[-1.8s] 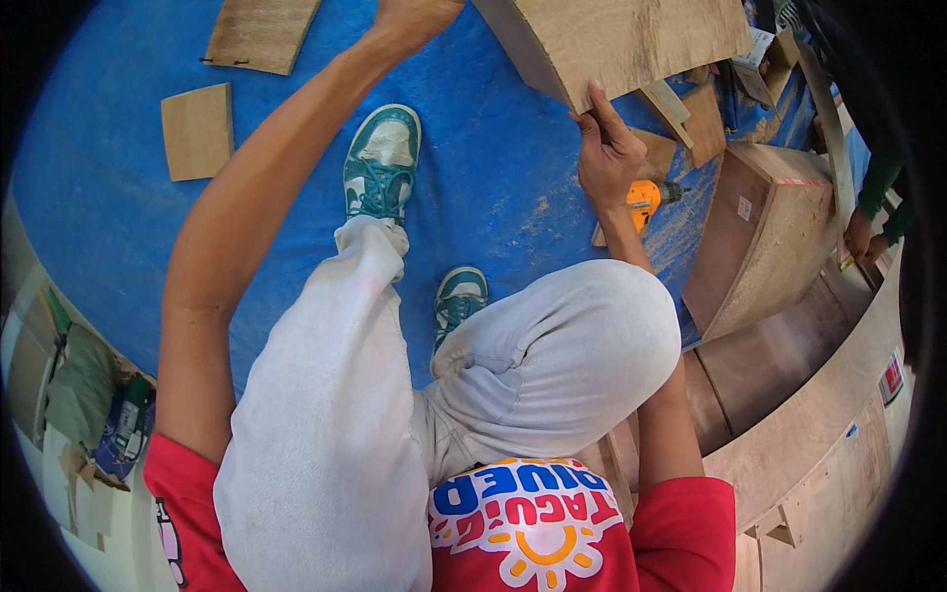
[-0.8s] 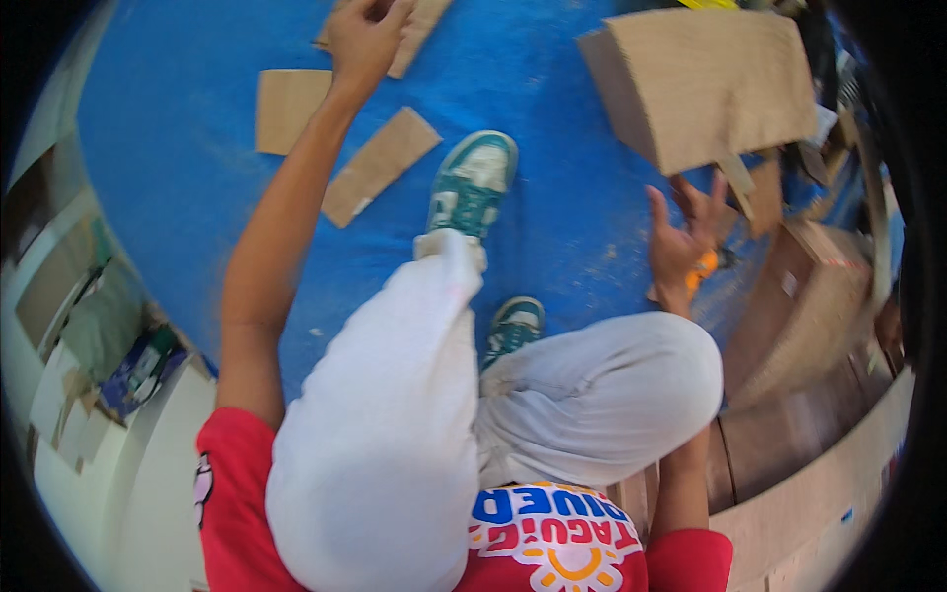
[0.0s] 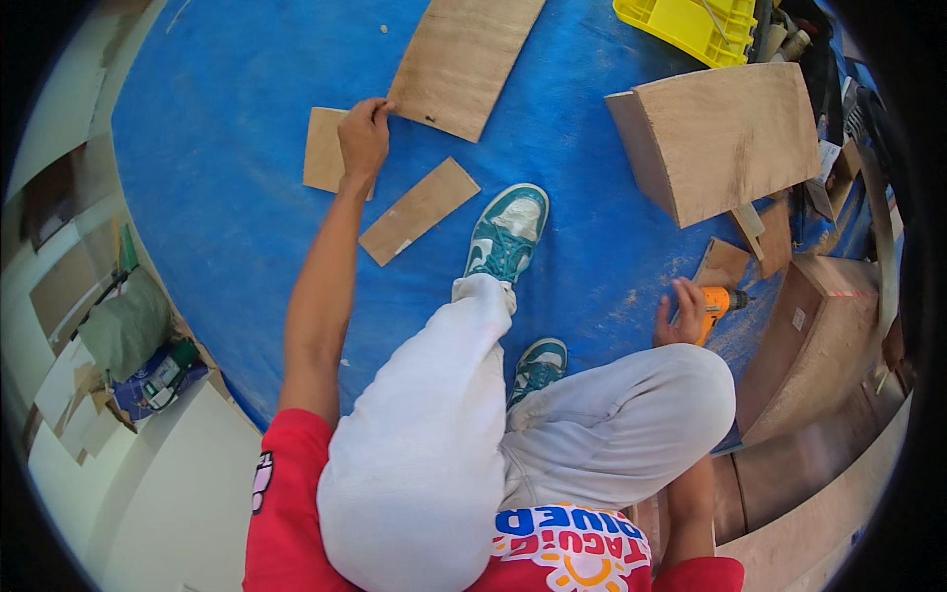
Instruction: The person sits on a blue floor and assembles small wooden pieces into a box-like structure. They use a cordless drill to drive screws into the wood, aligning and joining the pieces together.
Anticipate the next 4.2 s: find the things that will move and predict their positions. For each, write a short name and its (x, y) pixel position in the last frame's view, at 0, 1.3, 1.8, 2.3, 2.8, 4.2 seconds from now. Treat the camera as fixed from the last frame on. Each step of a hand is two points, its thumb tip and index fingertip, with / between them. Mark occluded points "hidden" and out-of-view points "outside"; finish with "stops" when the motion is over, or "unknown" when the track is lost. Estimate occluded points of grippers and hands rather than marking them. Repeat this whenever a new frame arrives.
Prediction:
orange cordless drill: (712, 303) (659, 270) (548, 154) (523, 143) (520, 144) (524, 128)
wide plywood panel with screws: (465, 59) (531, 100) (518, 87) (509, 87) (507, 89) (503, 135)
left hand: (389, 103)/(386, 100) (496, 162)/(494, 126) (500, 161)/(497, 126) (504, 162)/(501, 128) (506, 160)/(502, 128) (504, 159)/(501, 157)
right hand: (661, 294)/(674, 278) (644, 320)/(643, 284) (553, 198)/(557, 191) (557, 185)/(566, 175) (556, 184)/(566, 175) (543, 143)/(556, 128)

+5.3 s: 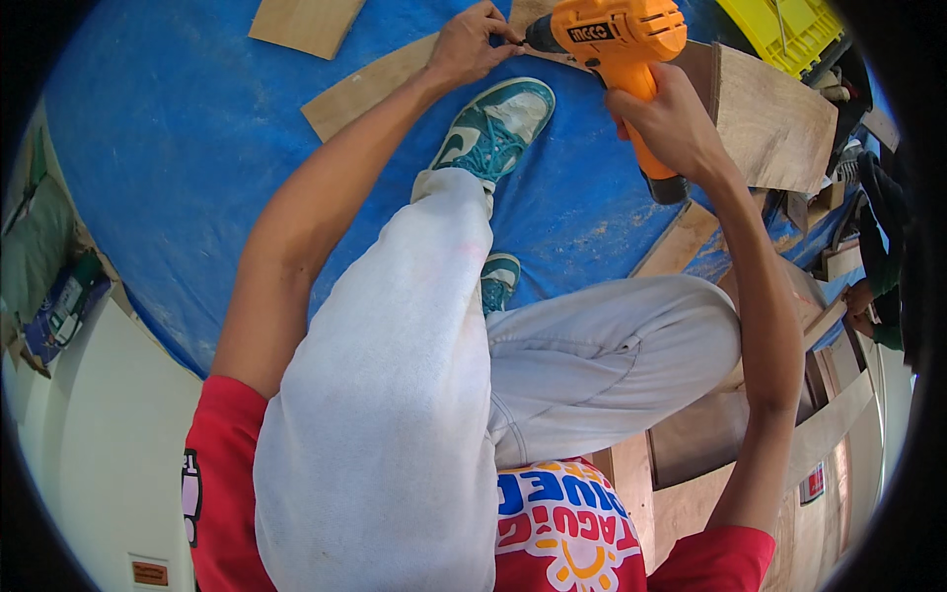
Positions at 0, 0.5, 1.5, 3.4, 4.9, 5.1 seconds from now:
orange cordless drill: (621, 40) (604, 32) (609, 66) (629, 50) (628, 80) (629, 78)
wide plywood panel with screws: (536, 10) (522, 16) (552, 49) (559, 58) (529, 44) (528, 45)
right hand: (605, 102)/(605, 87) (595, 91)/(602, 86) (587, 77)/(590, 79) (616, 61)/(624, 54) (609, 130)/(610, 109) (614, 128)/(616, 121)

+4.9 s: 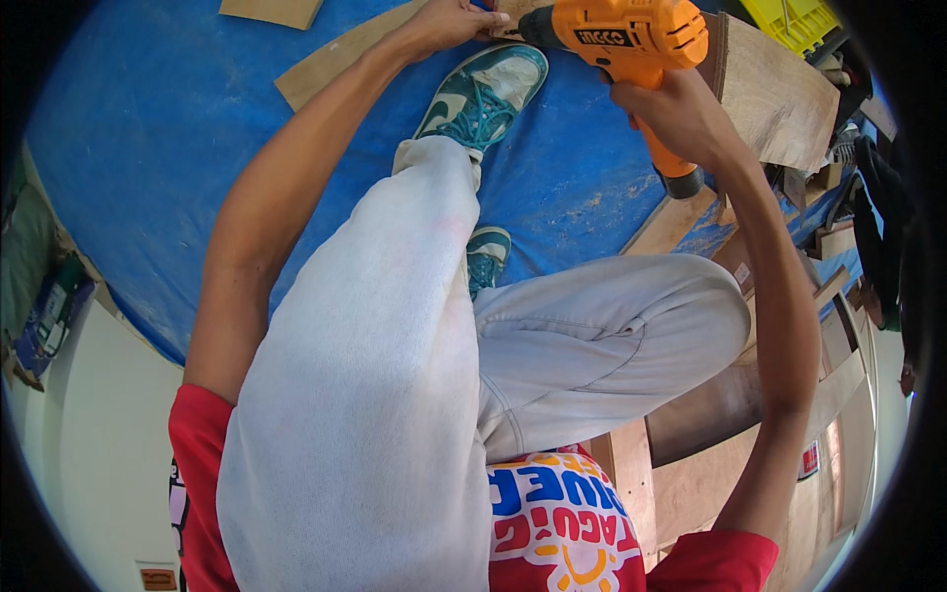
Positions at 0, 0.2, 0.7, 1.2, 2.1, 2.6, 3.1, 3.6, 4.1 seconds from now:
orange cordless drill: (629, 43) (630, 41) (633, 42) (639, 41) (643, 41) (648, 40) (652, 38) (712, 76) (733, 132)
wide plywood panel with screws: (518, 9) (518, 10) (519, 9) (521, 7) (521, 8) (521, 8) (521, 8) (541, 9) outside
left hand: (502, 14)/(492, 6) (505, 14)/(496, 6) (505, 14)/(496, 7) (507, 20)/(494, 11) (508, 18)/(496, 10) (508, 17)/(496, 11) (508, 16)/(495, 11) (498, 30)/(493, 14) (501, 35)/(504, 29)
right hand: (610, 94)/(608, 73) (615, 92)/(616, 86) (611, 90)/(608, 70) (616, 91)/(610, 67) (629, 93)/(625, 89) (630, 90)/(625, 84) (635, 90)/(635, 90) (679, 124)/(678, 108) (695, 177)/(693, 151)

